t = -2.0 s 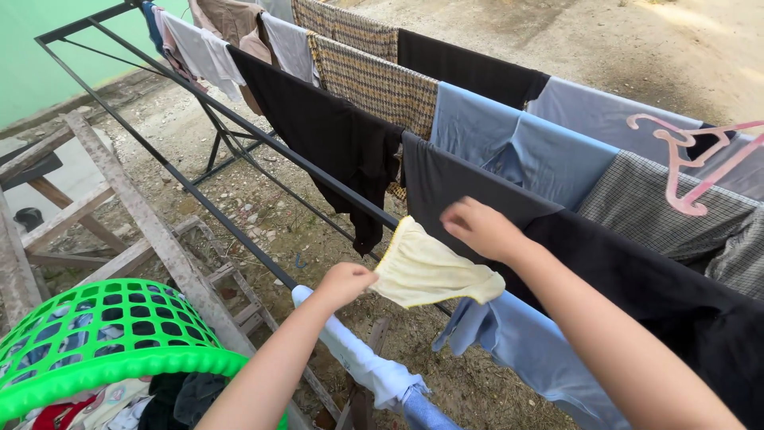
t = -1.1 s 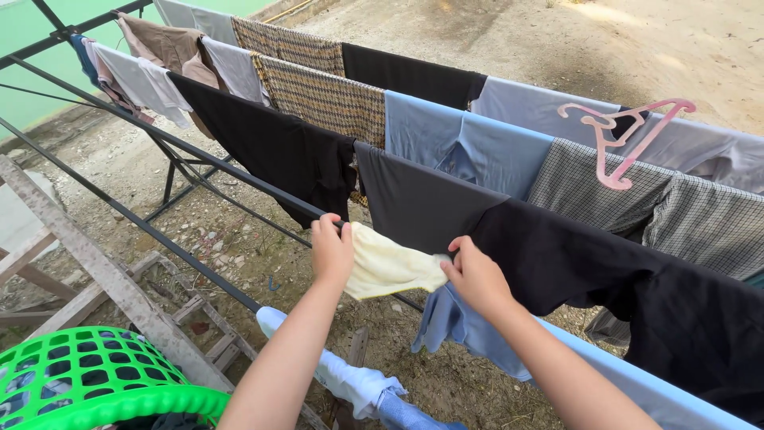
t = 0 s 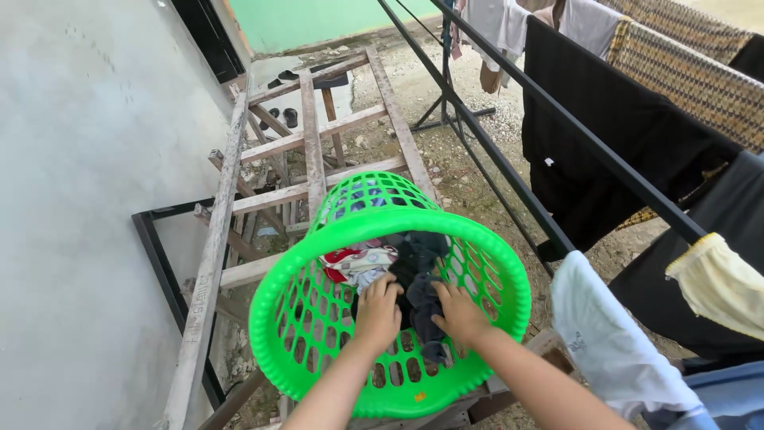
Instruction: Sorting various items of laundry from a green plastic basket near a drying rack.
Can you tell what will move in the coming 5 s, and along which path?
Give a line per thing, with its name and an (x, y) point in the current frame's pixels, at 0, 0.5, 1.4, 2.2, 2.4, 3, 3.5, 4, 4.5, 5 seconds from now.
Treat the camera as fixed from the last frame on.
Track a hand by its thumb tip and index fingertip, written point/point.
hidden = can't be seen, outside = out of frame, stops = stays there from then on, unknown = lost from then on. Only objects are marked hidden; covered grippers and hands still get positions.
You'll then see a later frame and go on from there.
dark gray underwear: (425, 308) (434, 307) (421, 312) (407, 350) (408, 331) (367, 320) (414, 285) (462, 271) (591, 158) (682, 94)
left hand: (397, 309)/(401, 290) (394, 325)/(403, 300) (334, 294)/(347, 308) (312, 359)/(341, 346) (290, 376)/(347, 356) (232, 360)/(315, 336) (310, 304)/(311, 296) (337, 192)/(308, 197) outside (673, 12)/outside
right hand: (437, 321)/(432, 286) (445, 275)/(431, 273) (475, 270)/(467, 256) (471, 323)/(496, 314) (498, 266)/(513, 264) (510, 240)/(540, 280) (542, 262)/(546, 261) (715, 282)/(711, 255) (518, 392)/(509, 348) (696, 170)/(730, 157)

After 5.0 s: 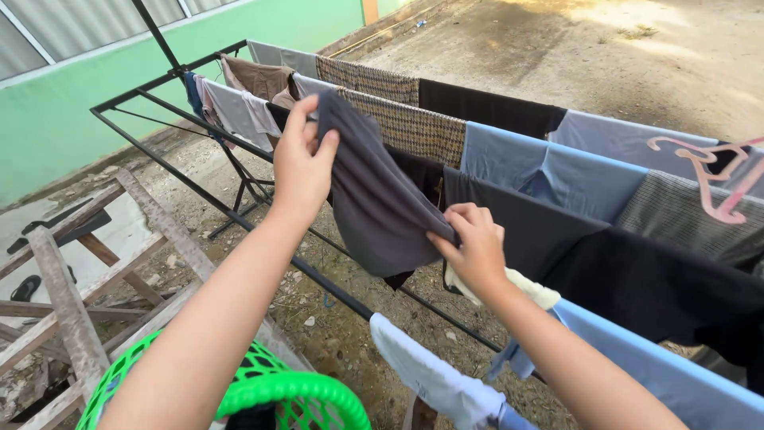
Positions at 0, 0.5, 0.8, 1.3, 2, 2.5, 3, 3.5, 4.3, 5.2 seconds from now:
dark gray underwear: (377, 197) (412, 224) (426, 239) (422, 261) stops
left hand: (337, 134)/(325, 99) (404, 179)/(384, 167) (419, 201)/(417, 199) (388, 401)/(386, 370) outside outside outside outside outside outside
right hand: (431, 237)/(445, 219) (451, 223)/(463, 211) (441, 245)/(447, 235) (403, 410)/(391, 410) outside outside outside outside outside (600, 416)/(587, 380)

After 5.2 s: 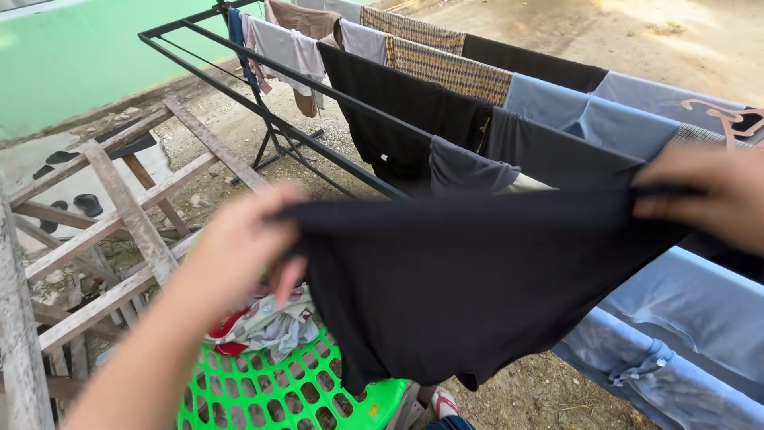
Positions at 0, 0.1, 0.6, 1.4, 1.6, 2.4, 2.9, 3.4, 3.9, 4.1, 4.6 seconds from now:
black undershorts: (460, 281) (471, 237) (493, 39) (392, 183) (386, 189) (396, 172) (382, 196) stops
pale lavender underwear: (286, 334) (286, 334) (286, 334) (286, 334) (286, 334) (286, 334) (286, 334) (325, 324) (393, 368) (440, 362) outside
left hand: (292, 233)/(313, 229) (291, 154)/(319, 143) outside (314, 173)/(304, 169) (325, 183)/(318, 187) (343, 128)/(333, 127) (361, 393)/(342, 390) (338, 407)/(326, 382) (353, 361)/(348, 344) (409, 375)/(399, 361) (510, 416)/(497, 410)
right hand: (643, 212)/(636, 192) (650, 170)/(643, 153) outside (430, 184)/(428, 190) (428, 211)/(430, 220) (426, 221)/(404, 190) (372, 318)/(362, 322) (356, 331)/(345, 328) (416, 327)/(415, 301) (516, 337)/(514, 313) outside

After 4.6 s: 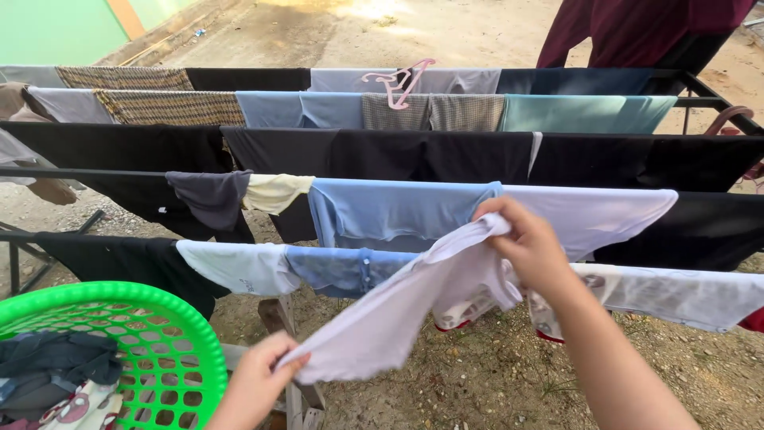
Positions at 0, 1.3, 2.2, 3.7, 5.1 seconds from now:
pale lavender underwear: (400, 299) (483, 280) (377, 275) (125, 84) (151, 158)
left hand: (304, 360)/(298, 363) (380, 349)/(369, 342) (241, 275)/(232, 266) (69, 87)/(35, 53) (95, 140)/(83, 134)
right hand: (483, 237)/(478, 221) (518, 183)/(506, 180) (486, 193)/(479, 195) (165, 103)/(142, 46) (172, 134)/(173, 132)

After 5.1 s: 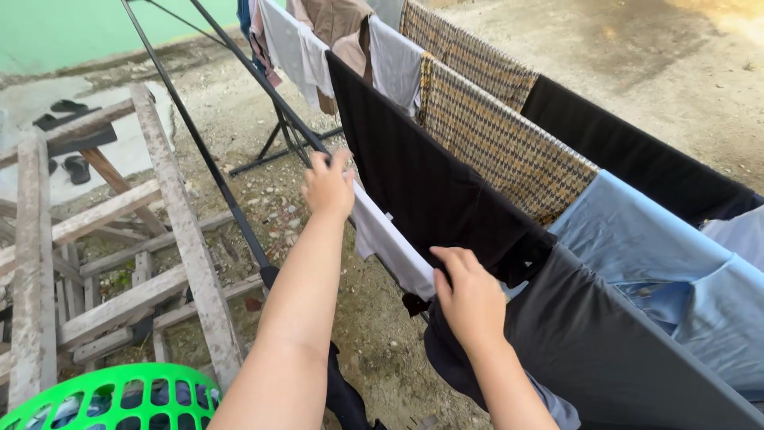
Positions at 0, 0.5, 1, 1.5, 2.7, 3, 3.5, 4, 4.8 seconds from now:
pale lavender underwear: (388, 245) (370, 290) stops
green plastic laundry basket: (113, 404) (113, 404) outside outside outside outside stops
left hand: (352, 172)/(346, 158) (279, 292)/(275, 260) outside unknown
right hand: (435, 272)/(438, 264) outside outside outside outside outside outside outside unknown

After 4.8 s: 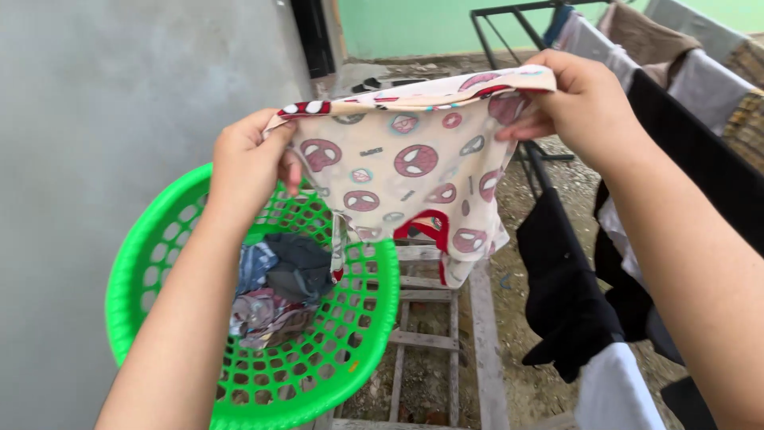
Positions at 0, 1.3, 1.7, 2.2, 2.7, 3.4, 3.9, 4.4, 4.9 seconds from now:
cream Spider-Man print shirt with red trim: (406, 173) (613, 112) (606, 94) (596, 98) (602, 105) (586, 113) (585, 104) (611, 97) (592, 120)
left hand: (292, 125)/(305, 134) (526, 67)/(531, 80) (503, 70)/(514, 82) (480, 127)/(502, 135) (493, 151)/(491, 143) (499, 170)/(504, 171) (490, 155)/(496, 152) (509, 211)/(516, 220) (488, 213)/(478, 209)
right hand: (532, 88)/(515, 86) outside/(691, 91) (654, 94)/(637, 91) (602, 131)/(588, 138) (597, 166)/(591, 156) (535, 185)/(531, 180) (569, 142)/(562, 146) (563, 194)/(563, 198) (587, 212)/(580, 213)

